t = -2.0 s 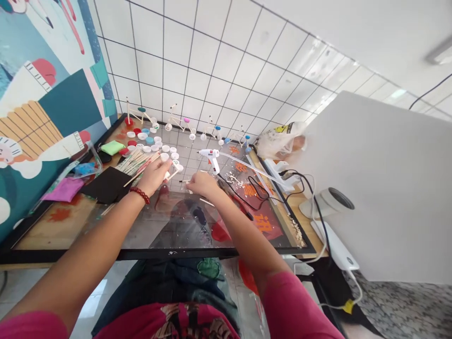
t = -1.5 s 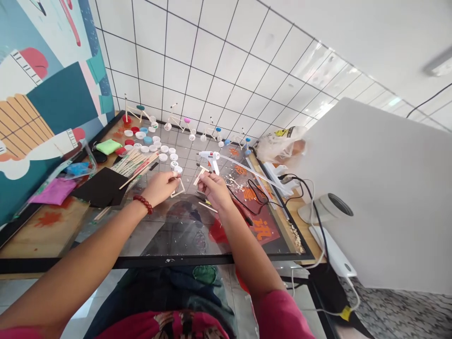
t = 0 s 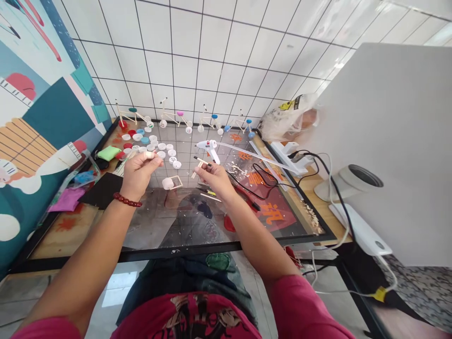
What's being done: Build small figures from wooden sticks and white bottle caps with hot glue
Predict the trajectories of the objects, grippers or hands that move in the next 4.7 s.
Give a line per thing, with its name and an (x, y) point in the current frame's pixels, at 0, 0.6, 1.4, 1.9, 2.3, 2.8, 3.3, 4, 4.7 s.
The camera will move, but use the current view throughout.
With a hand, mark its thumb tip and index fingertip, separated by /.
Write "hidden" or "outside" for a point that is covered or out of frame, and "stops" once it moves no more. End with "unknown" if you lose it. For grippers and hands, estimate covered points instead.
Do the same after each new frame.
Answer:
wooden stick frame on white bottle cap: (172, 183) (172, 183) (172, 183) (172, 183) (175, 180) (172, 160) (171, 165) stops
T-shaped wooden stick piece with black tip: (199, 166) (192, 171) (185, 176) stops
white hot glue gun: (209, 148) (209, 148) (209, 148) (209, 148) (209, 148) (216, 135) (209, 159) stops
left hand: (162, 159)/(162, 162) (209, 180)/(203, 186) (241, 285)/(247, 282) (175, 179)/(173, 169) (178, 187)/(172, 184) (178, 165)/(173, 155) (179, 170)/(172, 159) stops
right hand: (193, 167)/(199, 174) (206, 198)/(207, 200) (242, 284)/(239, 249) unknown

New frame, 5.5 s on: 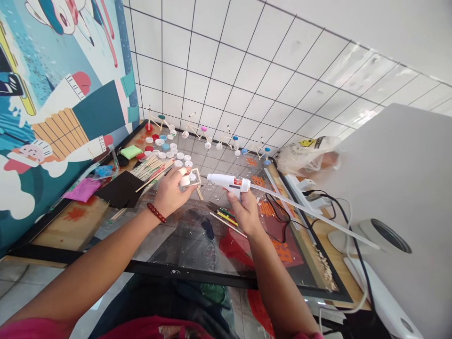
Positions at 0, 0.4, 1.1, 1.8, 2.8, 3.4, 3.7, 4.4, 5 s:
wooden stick frame on white bottle cap: (190, 179) (191, 179) (189, 177) (188, 176) (182, 172) (185, 174) (185, 176) (202, 191) (197, 190)
T-shaped wooden stick piece with black tip: (200, 192) (200, 192) (200, 192) (200, 192) (200, 192) (198, 188) (204, 183) (231, 176) (227, 176)
white hot glue gun: (231, 184) (232, 183) (231, 184) (232, 184) (234, 168) stops
left hand: (195, 184)/(192, 171) (196, 184)/(193, 170) (196, 183)/(191, 168) (196, 183)/(191, 168) (192, 176)/(183, 164) (194, 180)/(187, 165) (195, 181)/(188, 167) (202, 187)/(208, 186) (205, 199)/(199, 186)
right hand: (230, 192)/(227, 184) (231, 192)/(228, 184) (230, 193)/(227, 187) (230, 193)/(227, 188) (231, 176)/(232, 172) (194, 196)/(201, 195) (204, 188)/(204, 190) (228, 177)/(228, 180) (222, 178)/(223, 182)

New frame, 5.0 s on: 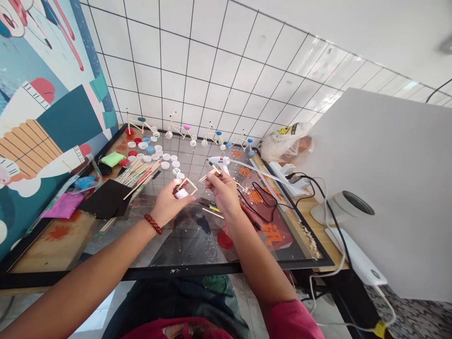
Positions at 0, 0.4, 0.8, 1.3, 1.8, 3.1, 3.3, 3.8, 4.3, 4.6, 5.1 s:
T-shaped wooden stick piece with black tip: (211, 171) (205, 173) (205, 174) (205, 174) (204, 174) (202, 175) stops
right hand: (208, 174)/(210, 178) (203, 177)/(205, 178) (202, 179)/(205, 180) (201, 179)/(204, 179) (200, 179)/(202, 179) (197, 180)/(198, 183) (195, 181)/(197, 184) (195, 181)/(198, 188) (194, 183)/(195, 187) stops

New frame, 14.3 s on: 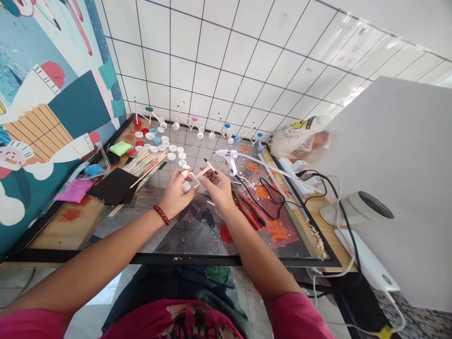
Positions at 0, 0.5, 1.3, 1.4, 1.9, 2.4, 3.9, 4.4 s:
left hand: (196, 187)/(195, 171) (199, 188)/(203, 176) (197, 178)/(197, 186) stops
right hand: (199, 176)/(199, 170) (204, 173)/(205, 175) stops

